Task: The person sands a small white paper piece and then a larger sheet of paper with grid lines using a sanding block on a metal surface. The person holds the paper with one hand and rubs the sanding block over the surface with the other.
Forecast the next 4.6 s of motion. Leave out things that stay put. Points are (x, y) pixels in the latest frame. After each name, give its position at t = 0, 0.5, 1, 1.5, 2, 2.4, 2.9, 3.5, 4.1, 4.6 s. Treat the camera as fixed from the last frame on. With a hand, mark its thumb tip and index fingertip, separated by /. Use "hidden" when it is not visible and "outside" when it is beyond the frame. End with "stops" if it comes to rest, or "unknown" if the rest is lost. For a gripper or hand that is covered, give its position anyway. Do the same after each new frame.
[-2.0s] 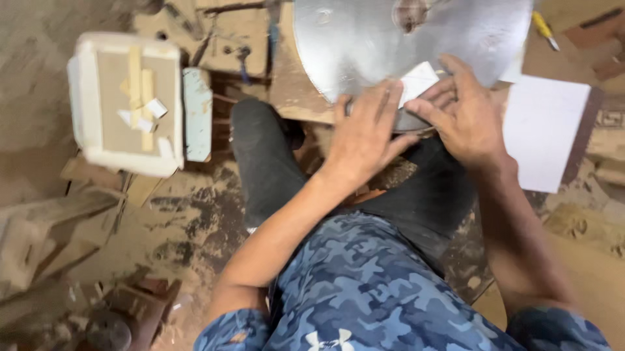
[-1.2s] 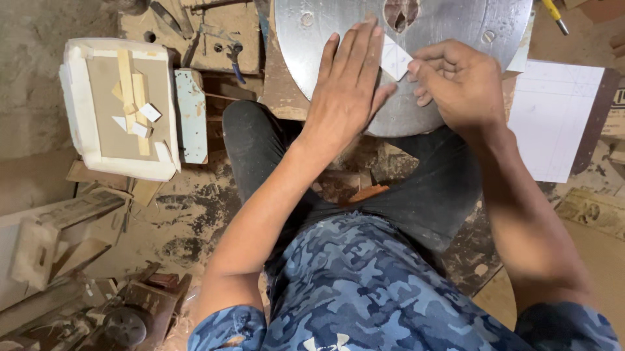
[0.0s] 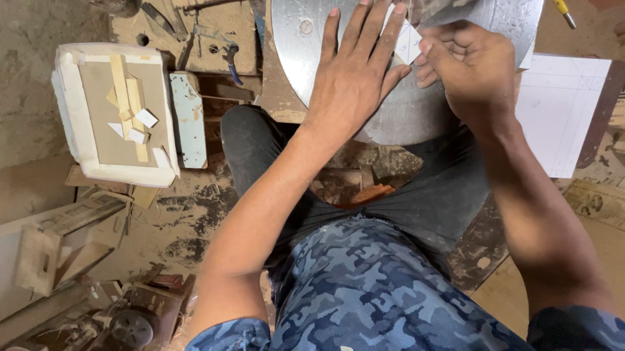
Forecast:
small white paper-faced wood piece: (406, 41) (407, 39) (406, 38) (408, 39) (408, 35) (409, 34) (408, 31) (408, 29) (408, 23) (410, 19)
left hand: (408, 68)/(399, 5) (409, 69)/(400, 4) (409, 68)/(399, 4) (408, 68)/(400, 1) (410, 61)/outside (410, 62)/outside (408, 60)/outside (410, 57)/outside (410, 53)/outside (409, 51)/outside
right hand: (427, 43)/(421, 37) (427, 41)/(422, 37) (427, 41)/(422, 38) (427, 38)/(423, 33) (429, 32)/(424, 33) (429, 35)/(425, 33) (430, 32)/(423, 31) (432, 28)/(425, 30) (433, 28)/(428, 36) (437, 26)/(429, 25)

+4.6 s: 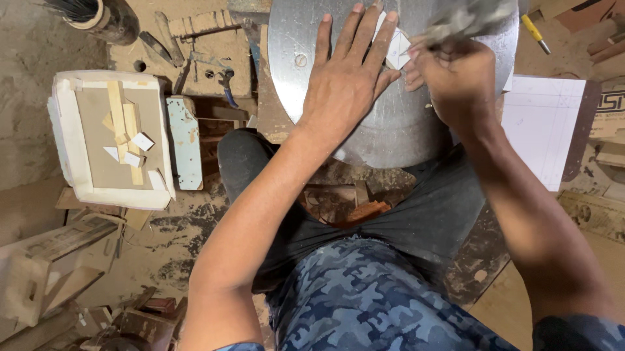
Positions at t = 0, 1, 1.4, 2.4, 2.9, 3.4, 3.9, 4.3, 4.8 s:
small white paper-faced wood piece: (396, 48) (398, 44) (398, 44) (374, 76) (397, 115) (397, 79) (398, 75) stops
left hand: (397, 75)/(389, 16) (394, 61)/(393, 8) (393, 60)/(391, 11) (371, 90)/(372, 45) (380, 130)/(381, 98) (379, 94)/(382, 62) (380, 91)/(385, 54) (385, 89)/(381, 54) (385, 87)/(382, 54)
right hand: (420, 54)/(414, 53) (422, 54)/(415, 45) (422, 51)/(416, 51) (438, 53)/(434, 51) (403, 131)/(405, 101) (407, 94)/(414, 74) (418, 93)/(418, 83) (415, 86)/(416, 81) (418, 86)/(417, 81)

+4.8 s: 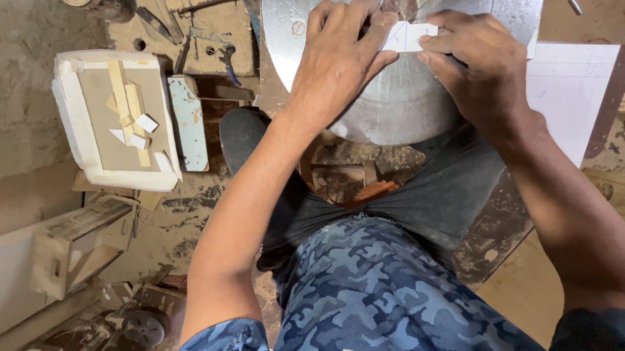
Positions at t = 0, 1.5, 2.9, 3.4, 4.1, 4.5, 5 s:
small white paper-faced wood piece: (409, 37) (410, 33) (411, 27) (407, 23) (408, 19) (413, 17) (423, 79)
left hand: (395, 57)/(391, 17) (392, 53)/(391, 13) (399, 45)/(395, 1) (400, 44)/(397, 1) (400, 41)/(393, 0) (401, 40)/outside (404, 87)/(379, 15)
right hand: (432, 55)/(431, 48) (428, 50)/(432, 41) (434, 43)/(432, 36) (435, 42)/(437, 33) (438, 36)/(440, 32) (442, 38)/(444, 33) (439, 102)/(457, 53)

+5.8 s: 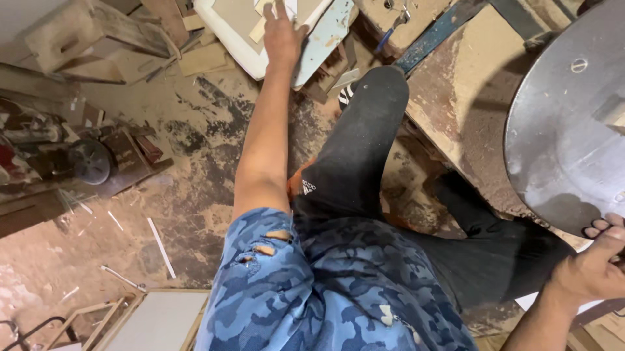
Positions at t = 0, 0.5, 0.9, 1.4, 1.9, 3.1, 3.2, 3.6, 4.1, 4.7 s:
small white paper-faced wood piece: (615, 118) (605, 100) (583, 138) (596, 130) (595, 124) (603, 120) stops
left hand: (310, 25)/outside (558, 136)/(604, 81) (551, 142)/(577, 129) (564, 138)/(604, 110) (572, 132)/(608, 102) (577, 130)/(614, 97) stops
right hand: (616, 236)/(601, 225) (585, 205)/(586, 199) (592, 157)/(612, 140) (604, 139)/(600, 133) (603, 135)/(600, 125) (611, 128)/(606, 125) (613, 129)/(610, 124) (612, 129)/(606, 124) stops

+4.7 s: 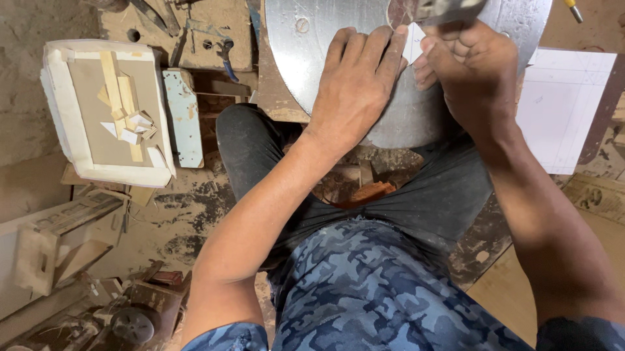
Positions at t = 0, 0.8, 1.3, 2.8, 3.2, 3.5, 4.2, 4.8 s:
small white paper-faced wood piece: (413, 43) (413, 41) (414, 41) (418, 33) (417, 32) (416, 30) (416, 27) (418, 23)
left hand: (400, 65)/(398, 24) (397, 62)/(397, 23) (401, 65)/(401, 23) (401, 56)/(404, 14) (401, 56)/(403, 11) (402, 54)/(402, 11) (400, 49)/(402, 5) (402, 47)/(402, 4)
right hand: (430, 41)/(423, 42) (429, 39)/(424, 38) (429, 37)/(425, 37) (432, 31)/(429, 30) (435, 30)/(428, 30) (432, 29)/(428, 27) (438, 27)/(430, 27) (440, 27)/(434, 23)

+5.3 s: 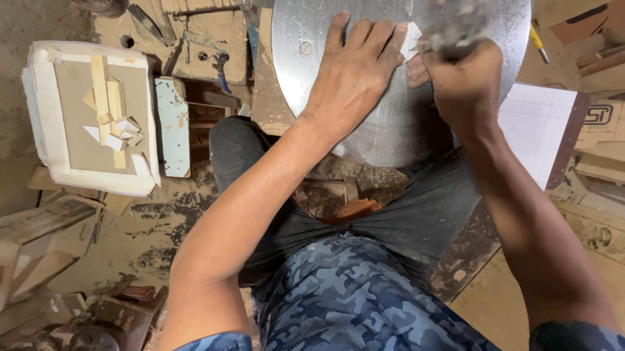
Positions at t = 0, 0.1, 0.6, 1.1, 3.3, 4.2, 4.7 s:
small white paper-faced wood piece: (411, 41) (411, 40) (411, 38) (414, 38) (152, 127) hidden hidden
clipboard with grid-lined paper sheet: (537, 135) (537, 135) (537, 135) (537, 135) (537, 135) (537, 135) (335, 14)
left hand: (394, 59)/(398, 22) (394, 60)/(398, 22) (393, 56)/(397, 20) (389, 53)/(401, 21) (160, 118)/(139, 115) (183, 264)/(168, 262) (164, 316)/(151, 312)
right hand: (429, 45)/(421, 52) (432, 45)/(425, 49) (431, 43)/(422, 33) (430, 45)/(424, 44) (504, 118)/(504, 117) (412, 62)/(419, 64) (358, 29)/(358, 45)

